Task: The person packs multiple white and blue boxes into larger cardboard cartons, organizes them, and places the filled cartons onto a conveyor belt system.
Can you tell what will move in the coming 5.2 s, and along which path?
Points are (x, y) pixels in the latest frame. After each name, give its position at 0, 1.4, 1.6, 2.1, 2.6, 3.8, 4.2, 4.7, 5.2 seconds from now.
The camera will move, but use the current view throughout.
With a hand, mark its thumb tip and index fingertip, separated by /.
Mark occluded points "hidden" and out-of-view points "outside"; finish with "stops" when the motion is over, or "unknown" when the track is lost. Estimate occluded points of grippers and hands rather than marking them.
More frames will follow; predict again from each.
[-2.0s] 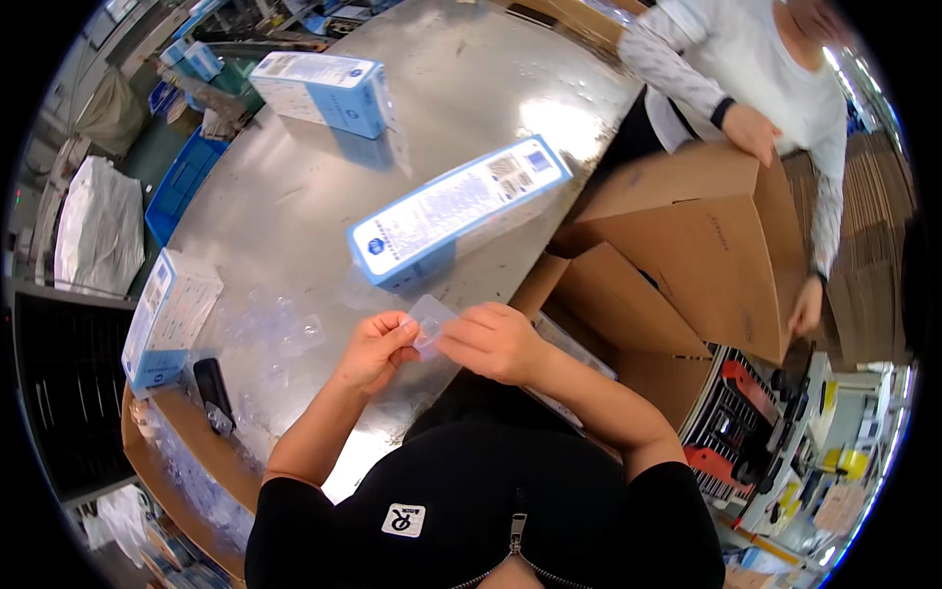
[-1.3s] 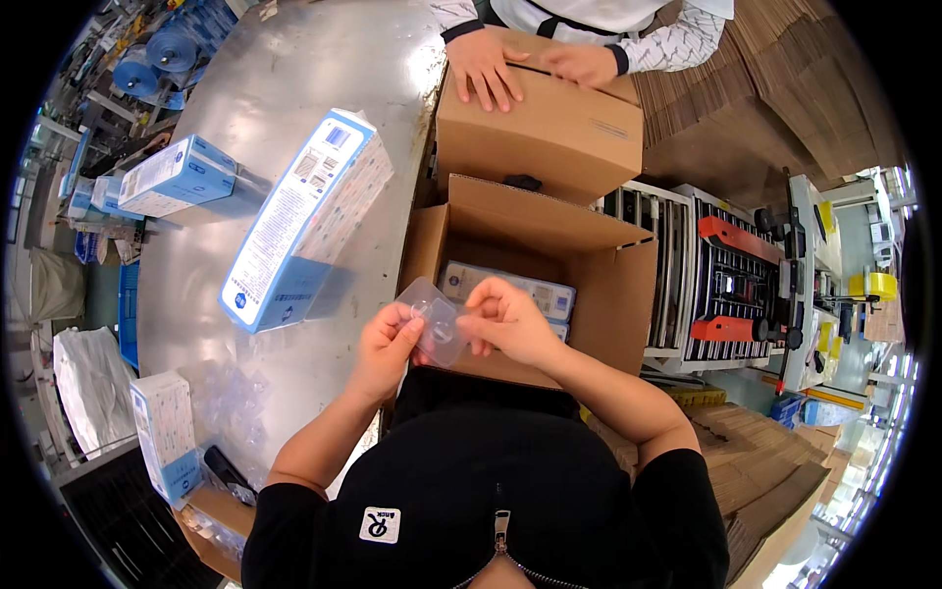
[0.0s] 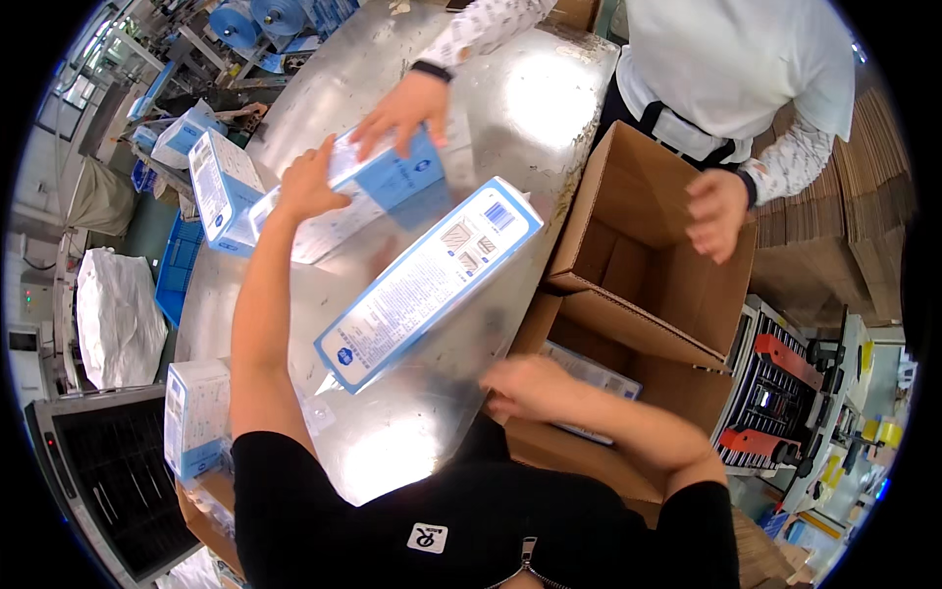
white and blue box: (427, 286) (767, 415) (732, 427) (622, 376) (596, 348) hidden hidden (658, 394) hidden
white and blue box: (353, 194) (422, 302) (525, 309) (514, 419) (600, 443) stops
white and blue box: hidden hidden hidden (276, 176) (276, 176) (449, 359) (505, 446) (769, 479) (625, 417)
white and blue box: hidden hidden hidden hidden hidden (365, 152) (347, 250) (573, 294) hidden
left hand: (342, 206)/(330, 140) (394, 321)/(409, 256) (434, 349)/(447, 269) (582, 405)/(581, 384) (488, 409)/(489, 386) (355, 151)/(336, 118) (319, 289)/(315, 231) (490, 335)/(538, 245) (571, 406)/(585, 390)
right hand: (500, 404)/(483, 380) (766, 471)/(764, 423) (748, 457)/(740, 429) (668, 445)/(683, 415) (572, 374)/(570, 333) (482, 356)/(422, 345) (622, 419)/(622, 378) (752, 471)/(757, 443) (668, 439)/(690, 398)

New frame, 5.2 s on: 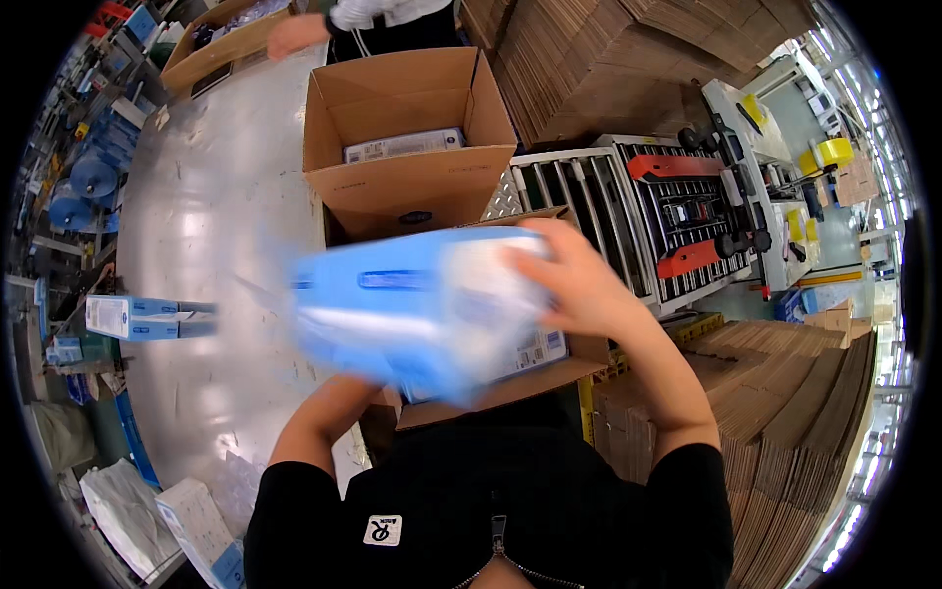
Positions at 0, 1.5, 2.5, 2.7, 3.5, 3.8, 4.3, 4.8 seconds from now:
brown cardboard carton: (486, 346) (550, 259) (771, 207) (781, 257) (781, 257) (781, 257) hidden hidden
brown cardboard carton: hidden hidden hidden hidden hidden hidden (856, 465) (788, 336)
left hand: (457, 337)/(460, 315) (448, 293)/(427, 275) (657, 215)/(649, 200) (547, 332)/(545, 327) (547, 350)/(556, 337) (566, 362)/(577, 350) (766, 345)/(770, 368) (552, 254)/(564, 230)
right hand: (536, 306)/(517, 253) (577, 259)/(597, 256) (602, 329)/(599, 320) (641, 387)/(640, 383) unknown

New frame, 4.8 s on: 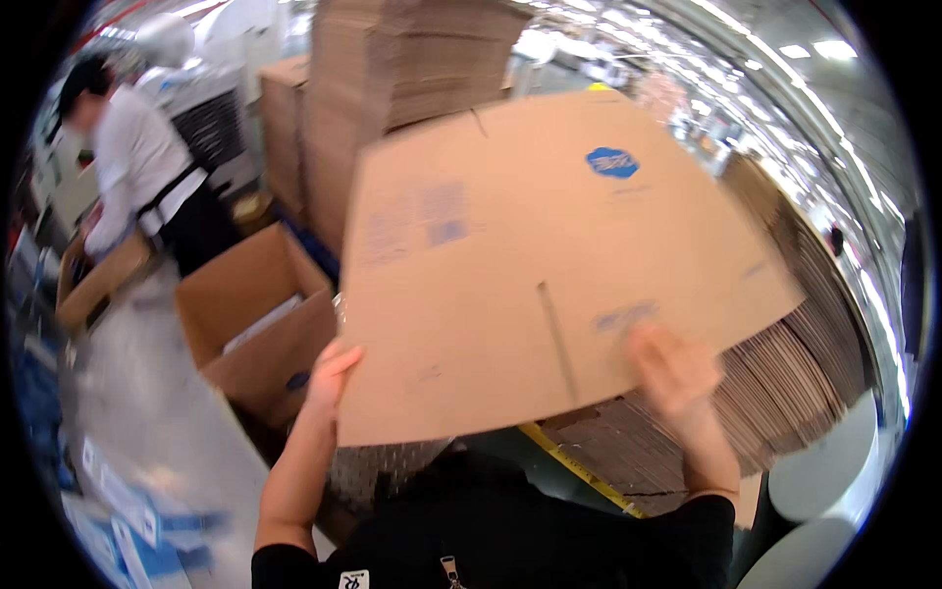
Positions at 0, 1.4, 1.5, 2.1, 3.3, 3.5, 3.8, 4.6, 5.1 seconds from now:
brown cardboard carton: (545, 265) (338, 428) (337, 430) (420, 388) (354, 419) (352, 411) (361, 425) stops
white and blue box: hidden hidden hidden hidden outside outside (258, 518) (422, 284) (295, 388)
white and blue box: hidden hidden hidden hidden (121, 562) (121, 562) (125, 557) (206, 436) (394, 474)
left hand: (365, 350)/(370, 330) (364, 550)/(339, 504) (347, 558)/(317, 513) (348, 445)/(343, 447) (195, 549)/(150, 534) (192, 573)/(151, 546) (169, 527)/(130, 499) (229, 513)/(176, 484) (386, 508)/(383, 505)
right hand: (639, 364)/(633, 340) (363, 456)/(322, 463) (348, 453)/(314, 459) (498, 296)/(484, 302) (409, 372)/(379, 331) (385, 349)/(359, 320) (259, 477)/(228, 505) (459, 295)/(432, 292) (406, 400)/(361, 365)

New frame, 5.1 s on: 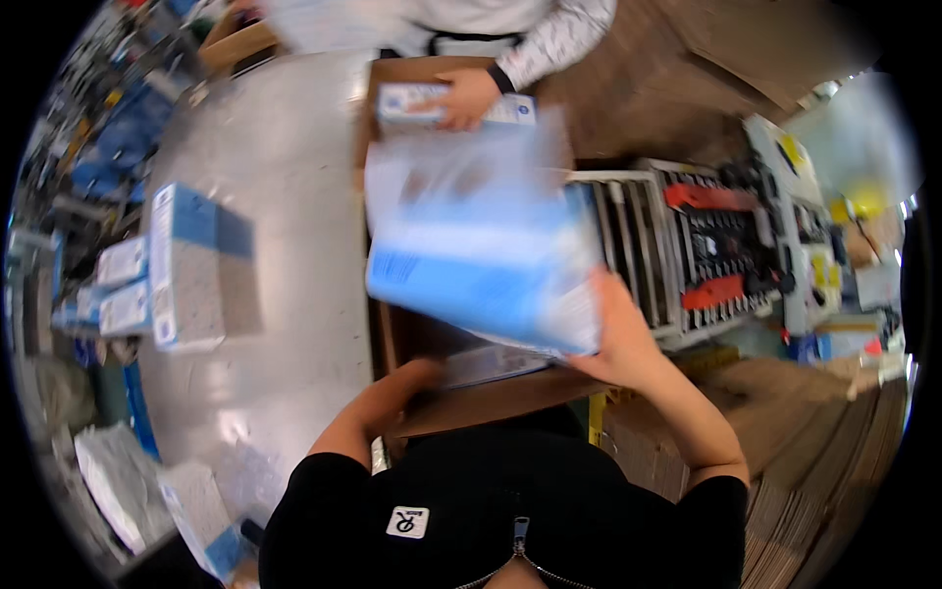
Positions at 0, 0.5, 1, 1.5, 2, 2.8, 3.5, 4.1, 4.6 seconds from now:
white and blue box: (483, 243) (502, 322) (509, 326) (520, 332) (536, 340) hidden hidden hidden hidden
white and blue box: (187, 265) (185, 247) (207, 337) (303, 354) (690, 304) (504, 297) (488, 313) stops
white and blue box: hidden (151, 308) (171, 315) (250, 359) (440, 308) (514, 387) (488, 392) stops
clear plastic hook: hidden hidden hidden hidden hidden hidden (291, 399) (295, 417) (341, 378)
left hand: (451, 381)/(450, 374) (224, 248)/(184, 225) (185, 277)/(168, 278) (282, 362)/(263, 327) (366, 380)/(346, 328) (496, 364)/(491, 351) (331, 403)/(322, 392) (276, 430)/(264, 414) (297, 426)/(280, 415)
right hand: (582, 349)/(576, 286) (475, 345)/(457, 329) (302, 307)/(277, 273) (421, 323)/(408, 235) (701, 328)/(680, 295) (525, 332)/(498, 309) (491, 317)/(482, 304) (333, 415)/(312, 413) (361, 397)/(356, 391)

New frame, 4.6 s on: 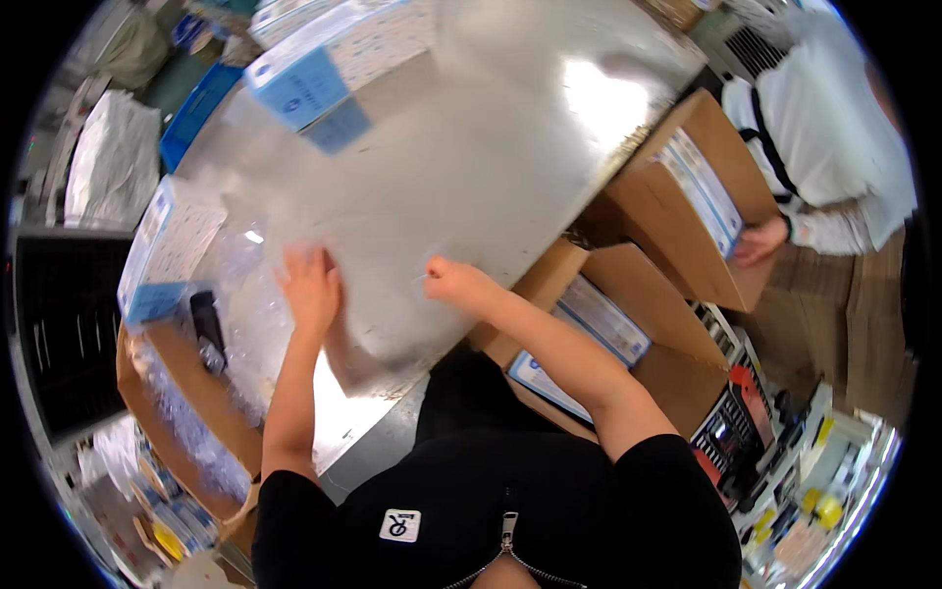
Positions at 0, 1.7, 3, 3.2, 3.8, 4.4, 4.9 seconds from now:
brown cardboard carton: (611, 346) (611, 346) (611, 346) (611, 346) (611, 346) (602, 363) (647, 379)
white and blue box: (343, 62) (401, 85) (487, 293) (621, 312) (752, 426) (623, 325) (639, 331)
white and blue box: hidden (341, 17) (432, 115) (526, 171) (595, 356) (688, 397) (688, 397)
left hand: (334, 276)/(327, 252) (381, 111)/(402, 53) (398, 146)/(475, 121) (435, 178)/(514, 127) (581, 379)/(595, 356) (540, 298)/(528, 260) (555, 285)/(561, 289)
right hand: (431, 300)/(433, 292) (532, 223)/(537, 164) (511, 326)/(466, 285) (672, 417)/(722, 381) (702, 483)/(728, 447) (639, 388)/(666, 356) (620, 443)/(637, 405)

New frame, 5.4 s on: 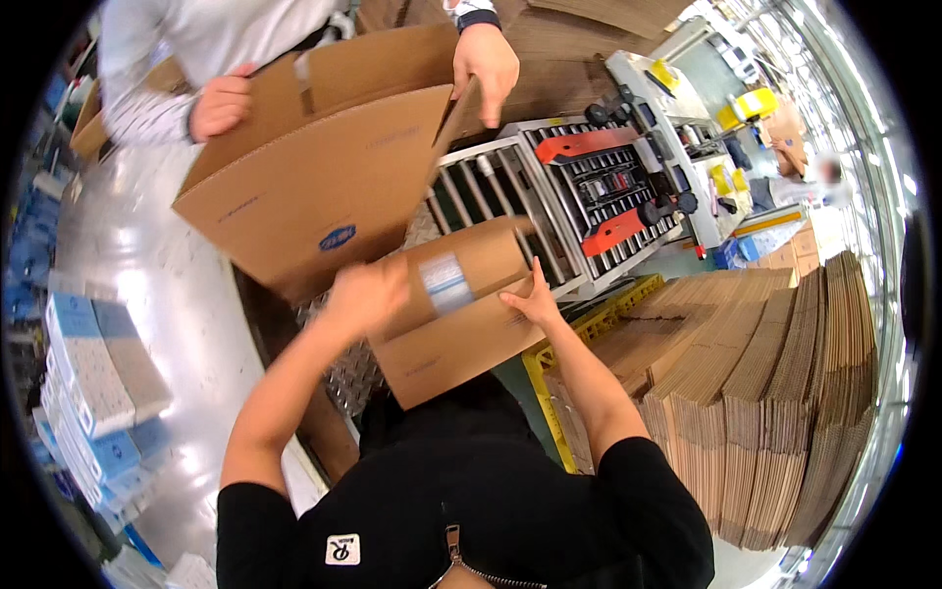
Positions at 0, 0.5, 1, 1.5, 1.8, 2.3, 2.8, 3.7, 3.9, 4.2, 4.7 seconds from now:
brown cardboard carton: (453, 309) (572, 195) (666, 153) (695, 207) (695, 207) (695, 207) hidden hidden hidden hidden hidden
brown cardboard carton: hidden hidden hidden hidden (866, 434) (864, 435) (862, 436) (622, 265) (479, 312) (444, 325) (362, 367)
left hand: (400, 301)/(397, 267) (452, 279)/(417, 268) (558, 178)/(528, 162) (438, 376)/(441, 368) (357, 335)/(358, 323) (398, 354)/(403, 343) (406, 366)/(410, 354) (435, 412)/(437, 364) (387, 389)/(366, 334) (354, 345)/(338, 315) (362, 443)/(323, 395)
right hand: (501, 291)/(540, 254) (538, 204)/(552, 192) (570, 199)/(584, 178) (596, 377)/(595, 369) (860, 403)/(870, 401) (864, 382)/(875, 355) (864, 379)/(868, 364) (416, 350)/(420, 347) (395, 371)/(377, 353) (542, 317)/(546, 289) (402, 403)/(406, 379)

